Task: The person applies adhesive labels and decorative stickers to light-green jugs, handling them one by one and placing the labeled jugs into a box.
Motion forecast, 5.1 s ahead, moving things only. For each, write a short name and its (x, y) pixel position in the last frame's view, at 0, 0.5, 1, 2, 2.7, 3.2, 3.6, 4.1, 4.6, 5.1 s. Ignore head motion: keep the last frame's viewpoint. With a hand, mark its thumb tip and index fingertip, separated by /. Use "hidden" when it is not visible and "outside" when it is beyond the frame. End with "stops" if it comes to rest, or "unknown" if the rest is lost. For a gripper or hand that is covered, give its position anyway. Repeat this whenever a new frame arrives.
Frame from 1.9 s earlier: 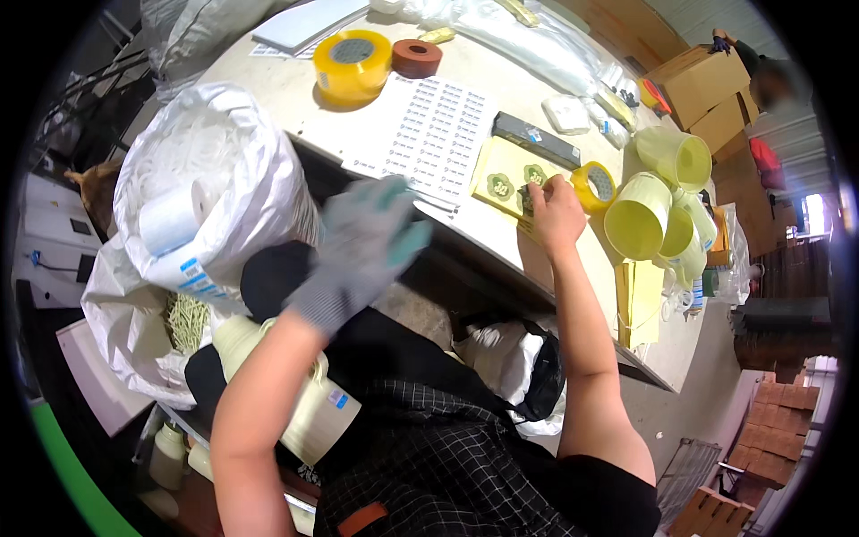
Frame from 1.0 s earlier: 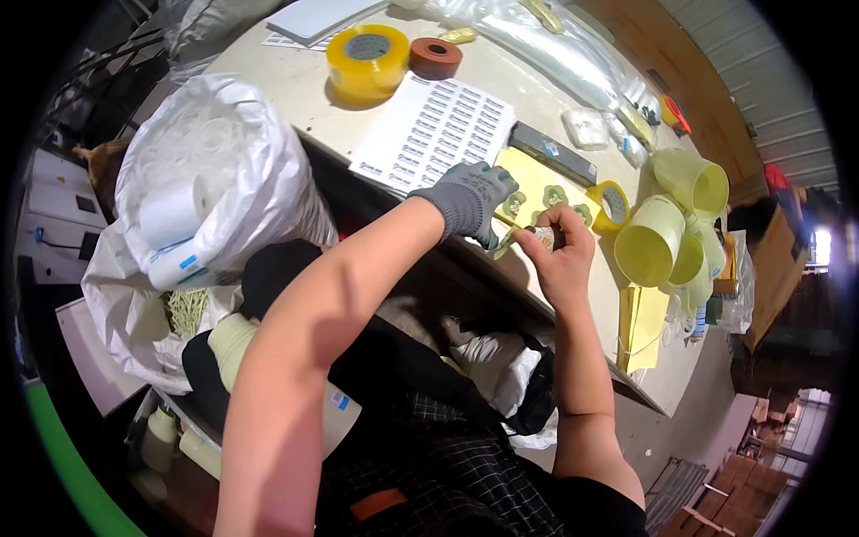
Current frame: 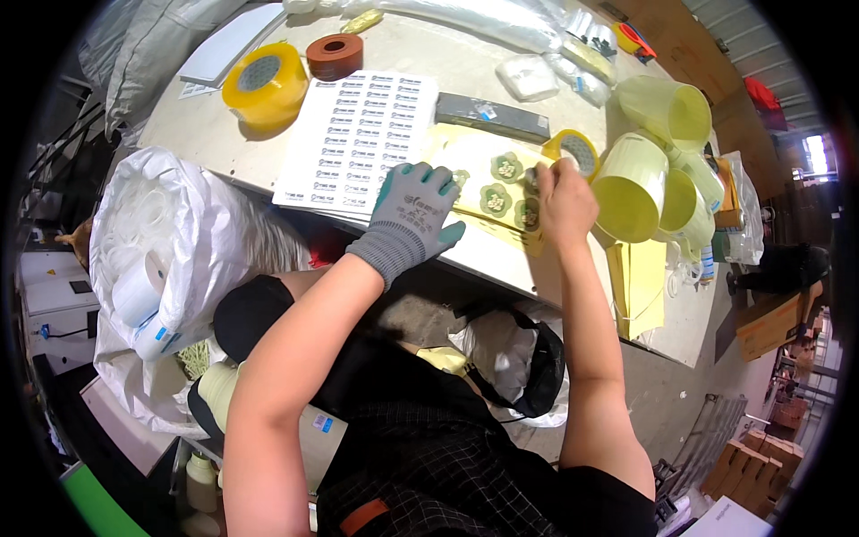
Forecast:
light-green jug: (311, 436) (311, 436) (311, 436) (276, 421) (296, 402) (297, 398) (263, 379) hidden hidden (526, 69)
light-green jug: hidden hidden hidden (322, 532) (322, 532) (322, 532) (322, 532) (322, 532) (365, 530) (227, 453)
small craft knife with wrapped handle: hidden hidden hidden (319, 344) (309, 365) (279, 352) (356, 417) hidden hidden (462, 178)
green flower sticker: (528, 213) (523, 213) (518, 212) (289, 409) (281, 429) (281, 428) (242, 395) hidden hidden hidden
left hand: (455, 224)/(451, 190) (491, 210)/(489, 174) (481, 233)/(488, 172) (348, 472)/(278, 461) (335, 464)/(299, 459) (328, 457)/(303, 444) (284, 453)/(248, 450) (254, 413)/(219, 416) (322, 513)/(325, 512) (198, 485)/(188, 471)
right hand: (536, 165)/(552, 178) (525, 194)/(540, 200) (502, 203)/(532, 202) (279, 397)/(296, 374) (278, 421)/(286, 395) (260, 412)/(254, 377) (311, 471)/(291, 432) (543, 18)/(561, 19) (431, 135)/(442, 110) (299, 503)/(217, 441)

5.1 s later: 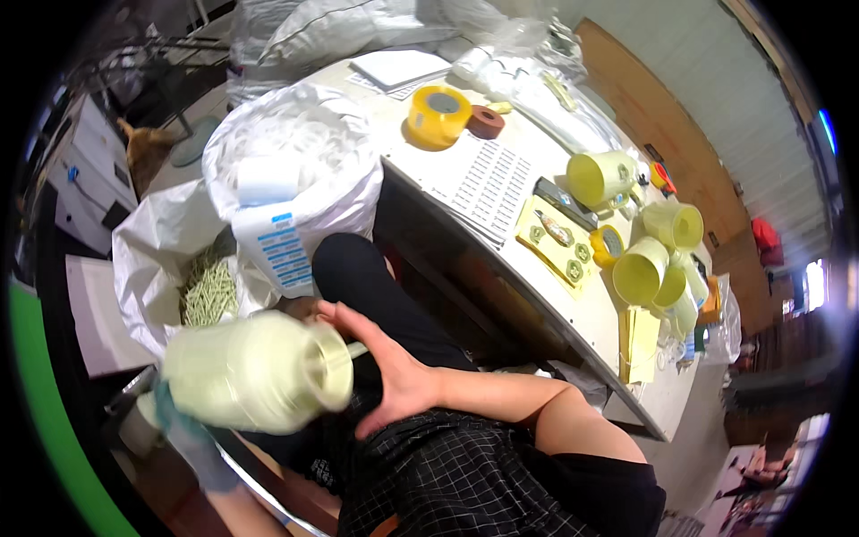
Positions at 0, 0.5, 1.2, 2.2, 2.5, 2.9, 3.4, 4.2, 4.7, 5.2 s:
light-green jug: (255, 373) (299, 365) (300, 378) (321, 347) (322, 348) (321, 342) (330, 343) (369, 353) (370, 368) (358, 342)
translucent sealing ring: hidden hidden hidden (312, 230) (310, 350) (308, 343) (322, 344) hidden hidden hidden
light-green plastic stick: (352, 352) (293, 368) (328, 420) hidden hidden hidden hidden hidden hidden hidden
left hand: (178, 400)/(173, 381) (252, 354)/(248, 325) (329, 397)/(310, 395) (347, 357)/(276, 332) (342, 366)/(312, 351) (332, 361)/(306, 344) (296, 334)/(289, 331) (280, 288)/(265, 269) (287, 235)/(277, 226) (268, 366)/(263, 361)
right hand: (355, 430)/(330, 313) (331, 401)/(308, 312) (314, 398)/(280, 364) (312, 231)/(316, 223) (336, 370)/(311, 343) (356, 376)/(338, 354) (350, 379)/(343, 355) (413, 374)/(406, 324) (429, 385)/(418, 319) (412, 391)/(397, 319)

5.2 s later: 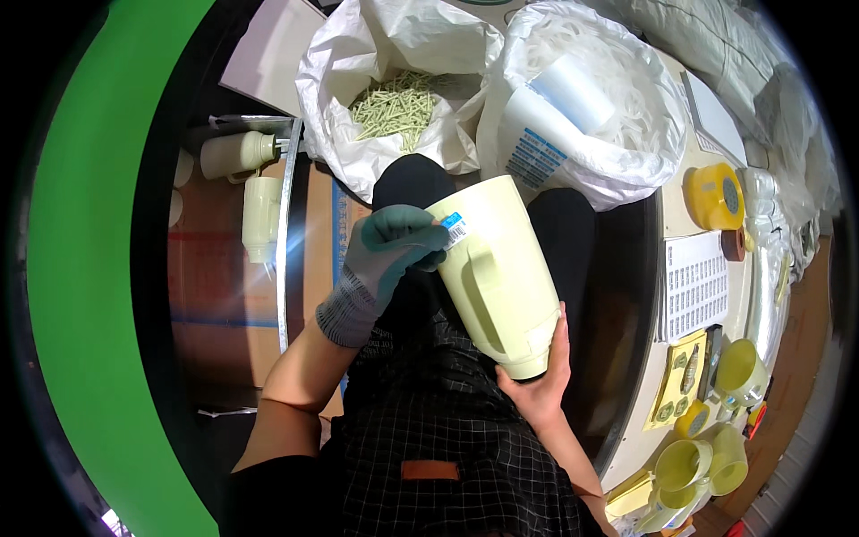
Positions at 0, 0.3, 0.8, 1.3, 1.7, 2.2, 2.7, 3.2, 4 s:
light-green jug: (497, 275) (492, 278) (445, 278) (439, 267) (431, 276) stops
small craft knife with wrapped handle: (690, 371) (690, 371) (690, 371) (696, 348) (687, 359) (734, 298) (745, 299) (719, 314) hidden
reddish-brown tape roll: (734, 243) (734, 243) (734, 243) (734, 243) (734, 243) (734, 243) (743, 285) (731, 304) (731, 304)
left hand: (430, 233)/(428, 223) (430, 244)/(423, 236) (416, 322)/(419, 290) (524, 304)/(546, 268) (648, 321)/(680, 300) (640, 318)/(672, 296) stops
right hand: (500, 363)/(564, 311) (501, 362)/(551, 328) (509, 234)/(535, 208) (688, 347)/(695, 346) (678, 357)/(687, 357) (720, 289)/(729, 292) (730, 291)/(741, 293) (732, 300)/(725, 297) (717, 249)/(717, 265)

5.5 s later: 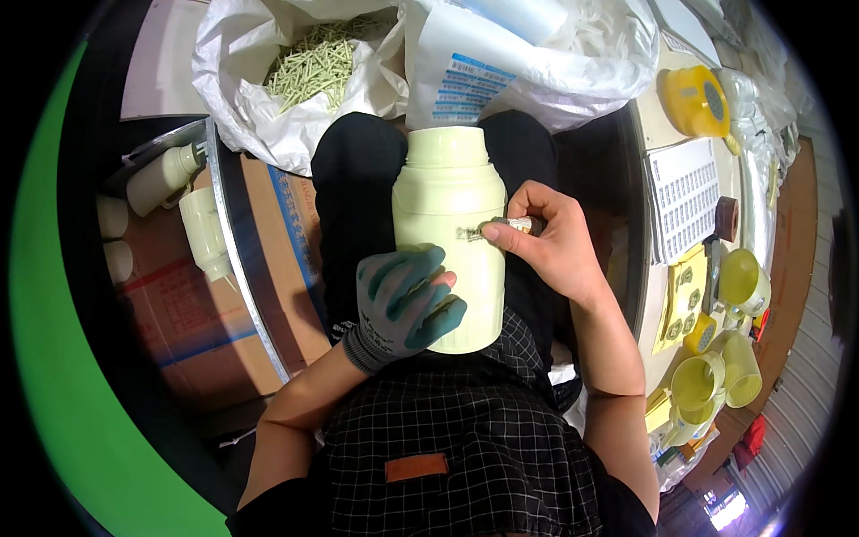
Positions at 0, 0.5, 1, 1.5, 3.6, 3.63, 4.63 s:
light-green jug: (450, 235) (450, 235) (434, 262) (511, 282) (445, 232) stops
small craft knife with wrapped handle: (513, 226) (531, 214) (465, 282) hidden (518, 264) (518, 260) (526, 236)
green flower sticker: hidden hidden hidden (666, 325) (473, 269) (473, 265) (471, 243)
left hand: (449, 298)/(454, 289) (452, 299)/(456, 268) (396, 158)/(407, 124) (621, 215)/(643, 193) (449, 314)/(443, 293) (451, 311)/(439, 292) (454, 320)/(464, 285)
right hand: (485, 232)/(519, 231) (498, 220)/(540, 220) (454, 292)/(476, 259) (689, 318)/(687, 328) (484, 262)/(517, 261) (483, 260)/(517, 260) (502, 217)/(545, 226)

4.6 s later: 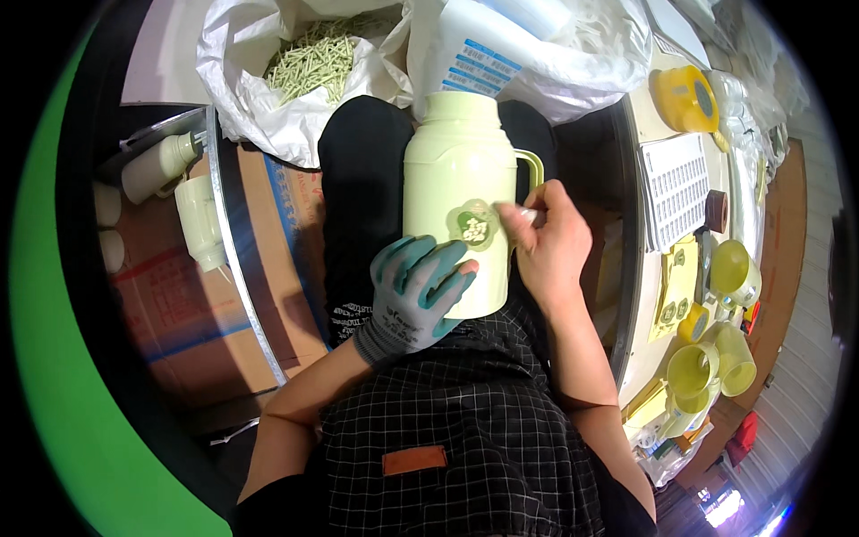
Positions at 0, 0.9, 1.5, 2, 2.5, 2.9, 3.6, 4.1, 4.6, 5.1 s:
light-green jug: (459, 204) (724, 197) hidden hidden (755, 224) stops
light-green jug: (157, 166) (157, 166) (157, 166) (145, 189) (304, 190) (396, 224) (286, 50) (453, 227) (446, 209) (431, 215)
roll of barcode labels: (526, 16) (526, 16) (526, 16) (526, 16) (526, 16) (526, 16) outside stops
translucent sealing ring: hidden hidden hidden hidden hidden hidden hidden (587, 9) (444, 220) (428, 219)
light-green plastic stick: hidden hidden hidden hidden (343, 265) (409, 282) hidden hidden hidden hidden
left hand: (458, 301)/(470, 263) (557, 273)/(582, 226) (200, 170)/(188, 163) (164, 173)/(161, 164) (382, 286)/(337, 271) (419, 271)/(410, 235) (335, 113)/(223, 76) (472, 267)/(435, 180) (459, 274)/(447, 245) (445, 262)/(427, 215)
right hand: (507, 196)/(547, 207) (707, 247)/(718, 250) (687, 224)/(703, 230) (628, 135)/(655, 121) (320, 257)/(307, 153) (396, 254)/(396, 172) (534, 27)/(546, 5) outside (459, 265)/(457, 233) (456, 287)/(454, 251)

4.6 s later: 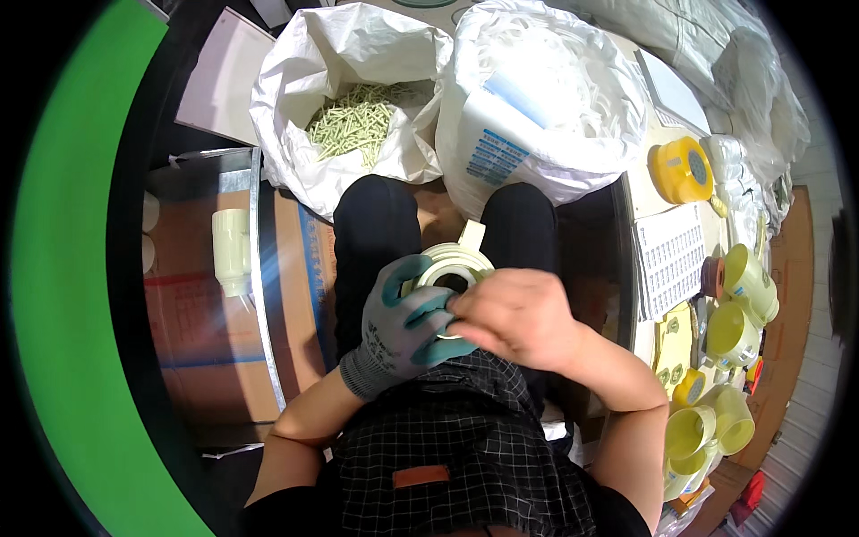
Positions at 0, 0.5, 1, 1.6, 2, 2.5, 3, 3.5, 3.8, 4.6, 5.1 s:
light-green jug: (454, 275) (441, 280) (453, 284) (485, 328) (487, 319) (475, 331) (488, 306) (453, 287) (449, 289) (487, 321) (537, 337)
left hand: (461, 332)/(452, 305) (450, 320)/(437, 279) (427, 284)/(419, 265) (467, 191)/(440, 126) (487, 148)/(487, 108) (485, 142)/(488, 127) (451, 161)/(444, 142) (380, 264)/(383, 258) (379, 271)/(353, 259) (457, 375)/(476, 357) (609, 310)/(633, 286)
right hand: (459, 321)/(459, 294) (457, 342)/(457, 311) (457, 342)/(470, 316) (519, 416)/(546, 373) (514, 389)/(545, 347) (515, 414)/(536, 328) (521, 392)/(554, 313) (474, 373)/(509, 327) (479, 375)/(506, 320) (680, 304)/(687, 299) (707, 280)/(710, 285)

